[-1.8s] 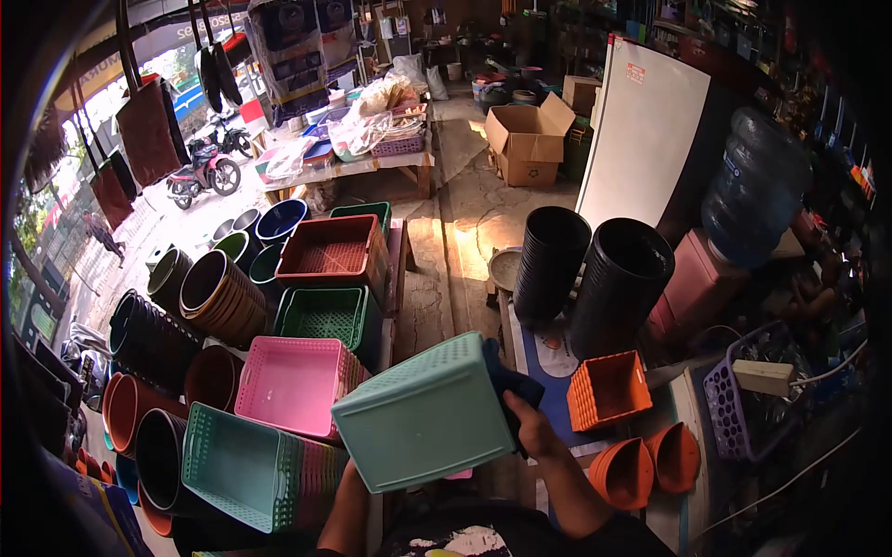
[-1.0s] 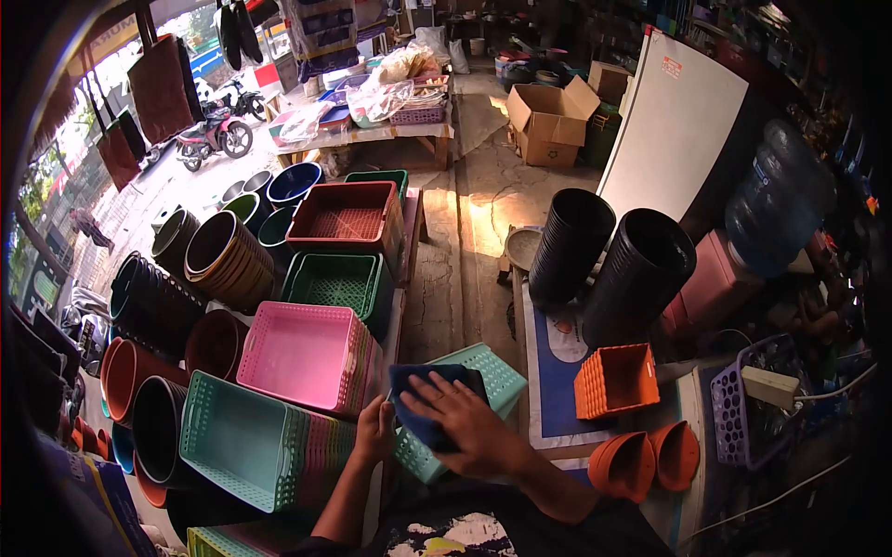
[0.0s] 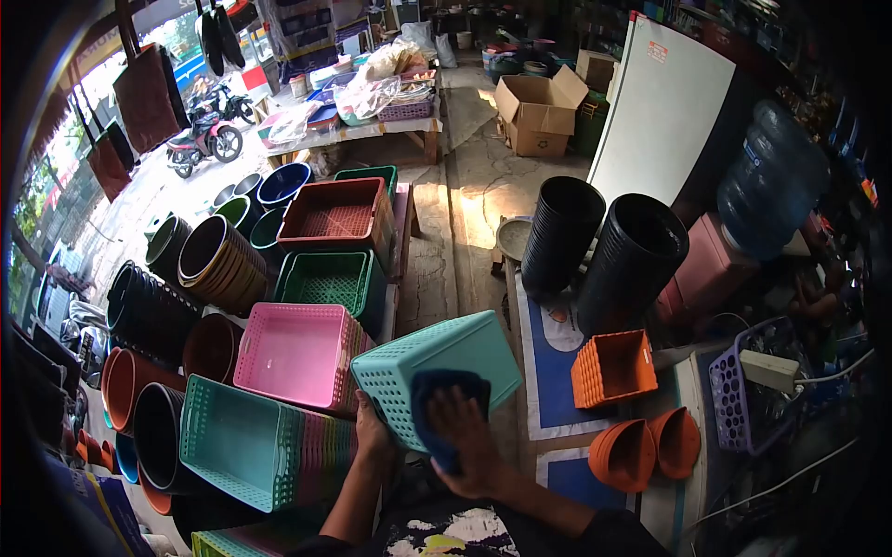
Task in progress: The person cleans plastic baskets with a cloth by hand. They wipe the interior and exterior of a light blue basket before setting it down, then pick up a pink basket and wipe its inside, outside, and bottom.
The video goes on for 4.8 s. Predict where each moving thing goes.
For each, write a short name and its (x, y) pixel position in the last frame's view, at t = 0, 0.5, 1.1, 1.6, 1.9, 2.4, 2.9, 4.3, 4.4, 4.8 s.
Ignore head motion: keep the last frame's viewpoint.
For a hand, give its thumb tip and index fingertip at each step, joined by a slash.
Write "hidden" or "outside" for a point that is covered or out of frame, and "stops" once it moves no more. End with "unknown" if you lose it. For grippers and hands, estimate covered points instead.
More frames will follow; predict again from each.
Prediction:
light blue plastic basket: (429, 376) (423, 394) (410, 478) outside outside (293, 542) (286, 521) (312, 518) (312, 518) hidden
dark blue cloth: (446, 407) (501, 373) (458, 427) (376, 529) (357, 547) (365, 543) (341, 532) (405, 501) (428, 489) (473, 462)
left hand: (357, 393)/(383, 383) (349, 408)/(379, 395) (383, 483)/(384, 471) outside/(357, 554) outside outside/(331, 546) (330, 534)/(321, 520) (384, 524)/(380, 511) (405, 515)/(402, 504) (421, 467)/(415, 462)
right hand: (433, 465)/(432, 401) (497, 407)/(502, 366) (467, 454)/(461, 433) (388, 539)/(377, 532) outside/(358, 550) outside/(368, 549) (345, 547)/(346, 544) (410, 502)/(412, 504) (436, 485)/(438, 486) (483, 445)/(488, 454)

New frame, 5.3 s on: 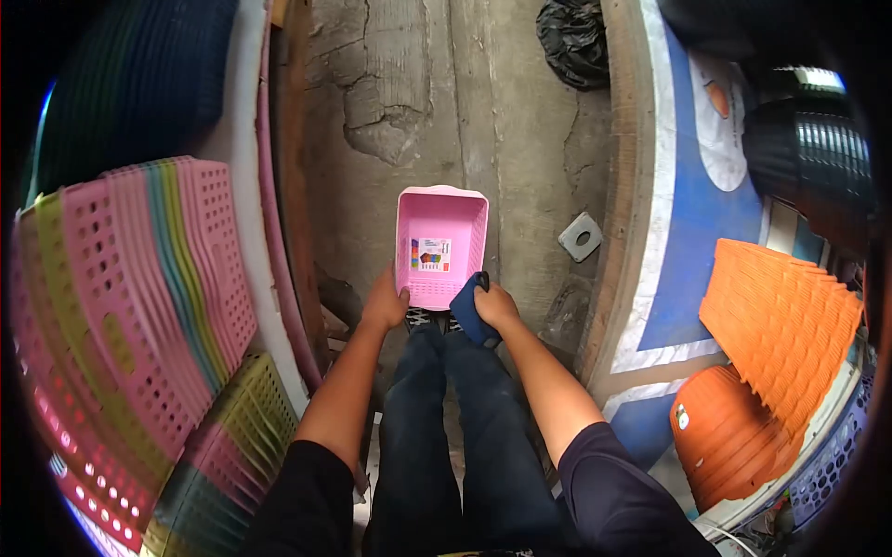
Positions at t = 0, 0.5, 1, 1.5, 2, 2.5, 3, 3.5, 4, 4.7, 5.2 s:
dark blue cloth: (472, 309) (460, 303) (525, 453) hidden hidden hidden hidden hidden hidden outside outside
pink plastic basket: (440, 248) (441, 248) (412, 313) hidden hidden hidden hidden hidden hidden outside outside
colorful paper label: (431, 255) (430, 261) (399, 323) (372, 471) outside hidden outside outside hidden outside outside
left hand: (404, 289)/(393, 266) (400, 281)/(390, 274) (289, 324)/(323, 264) unknown
right hand: (478, 286)/(484, 286) (472, 293)/(488, 287) (543, 443)/(587, 400) unknown

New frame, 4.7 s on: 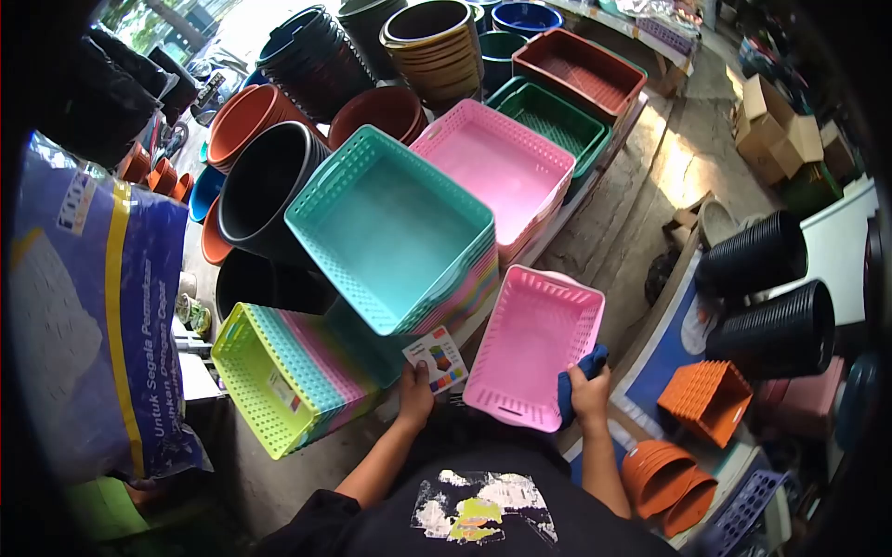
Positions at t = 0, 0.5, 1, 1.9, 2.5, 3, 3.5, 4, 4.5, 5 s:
dark blue cloth: (580, 379) (526, 417) (516, 428) (697, 350) (661, 282) (697, 264) (646, 313) (645, 338) (661, 284) (777, 283)
pink plastic basket: (535, 348) (497, 377) (484, 391) (660, 338) (677, 317) (695, 319) (695, 317) (693, 305) (669, 317) (659, 303)
colorful paper label: (435, 359) (394, 349) (397, 340) hidden hidden hidden hidden hidden hidden hidden
left hand: (423, 362)/(426, 356) (386, 356)/(388, 348) (432, 383)/(439, 369) (632, 345)/(625, 286) (644, 310)/(641, 254) (658, 326)/(655, 244) (663, 325)/(656, 245) (652, 321)/(649, 251) (628, 331)/(612, 277) (632, 306)/(617, 260)
right hand: (573, 365)/(582, 361) (525, 404)/(537, 399) (517, 416)/(530, 408) (706, 343)/(716, 327) (629, 320)/(645, 274) (659, 276)/(699, 243) (606, 349)/(641, 294) (622, 348)/(612, 348) (654, 283)/(637, 278) (739, 322)/(771, 270)

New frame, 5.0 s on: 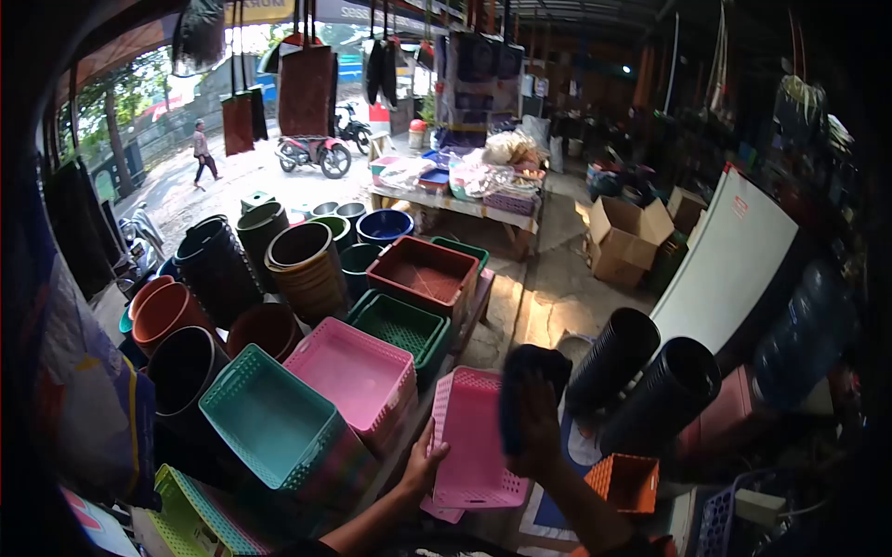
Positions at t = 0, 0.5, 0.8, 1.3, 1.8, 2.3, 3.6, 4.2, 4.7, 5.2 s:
dark blue cloth: (530, 387) (501, 401) (516, 400) (490, 474) (455, 489) (556, 442) (534, 447) (498, 462) (538, 454) (598, 470)
pink plastic basket: (478, 439) (502, 446) (489, 436) (498, 443) (484, 440) (478, 431) (498, 456) (494, 425) (549, 444) (526, 447)
left hand: (446, 446)/(440, 420) (461, 449)/(459, 422) (449, 447)/(442, 413) (453, 455)/(447, 416) (435, 451)/(446, 426) (428, 437)/(454, 429) (474, 444)/(490, 457) (453, 414)/(474, 415) (492, 432)/(525, 449) (466, 437)/(494, 452)
right hand: (511, 426)/(513, 383) (501, 417)/(480, 396) (503, 434)/(503, 407) (468, 491)/(477, 490) (442, 508)/(445, 505) (547, 461)/(564, 437) (493, 477)/(532, 425) (454, 498)/(476, 449) (502, 467)/(538, 443) (606, 460)/(595, 447)

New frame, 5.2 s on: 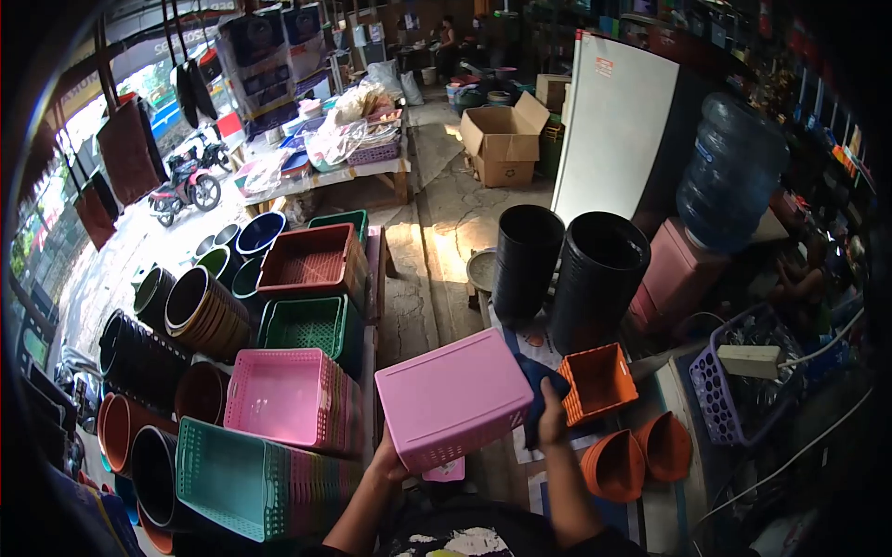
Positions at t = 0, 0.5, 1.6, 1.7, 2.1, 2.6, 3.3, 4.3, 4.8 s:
dark blue cloth: (541, 393) (534, 399) (506, 369) (503, 378) (453, 418) (506, 401) (379, 530) outside outside
pink plastic basket: (453, 398) (456, 442) (433, 421) (435, 419) (428, 401) (418, 444) outside outside (278, 555)
left hand: (391, 412)/(430, 413) (397, 446)/(404, 429) (369, 436)/(392, 422) (373, 431)/(393, 419) (360, 424)/(388, 413) (365, 460)/(375, 450) outside/(348, 556) outside outside
right hand: (544, 380)/(527, 369) (520, 388)/(508, 393) (493, 392)/(504, 353) (484, 404)/(499, 365) (451, 462)/(439, 422) (512, 409)/(506, 400) (376, 534)/(381, 524) outside outside

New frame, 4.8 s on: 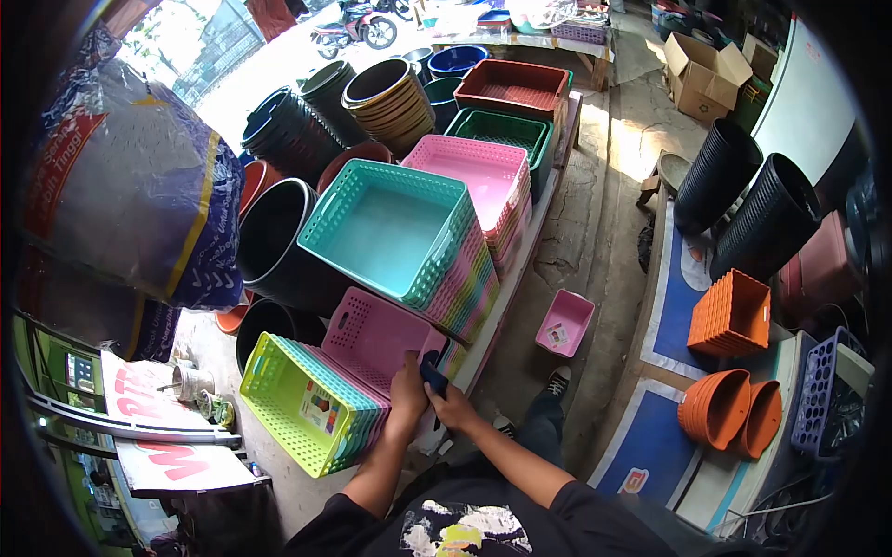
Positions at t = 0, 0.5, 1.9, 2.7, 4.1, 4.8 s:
dark blue cloth: (433, 376) (457, 381) (572, 351) (583, 329) (612, 276) (602, 279)
pink plastic basket: (564, 323) (564, 323) (569, 315) (580, 289) (577, 219) (560, 231)
colorful paper label: (556, 333) (556, 333) (556, 333) (575, 314) (573, 264) hidden
left hand: (427, 374)/(416, 359) (443, 377)/(435, 363) (544, 332)/(536, 324) (553, 303)/(550, 292) (581, 242)/(582, 212) (574, 280)/(563, 260)
right hand: (427, 384)/(427, 369) (459, 387)/(461, 387) (577, 344)/(577, 351) (587, 332)/(597, 326) (622, 270)/(635, 255) (606, 271)/(618, 255)

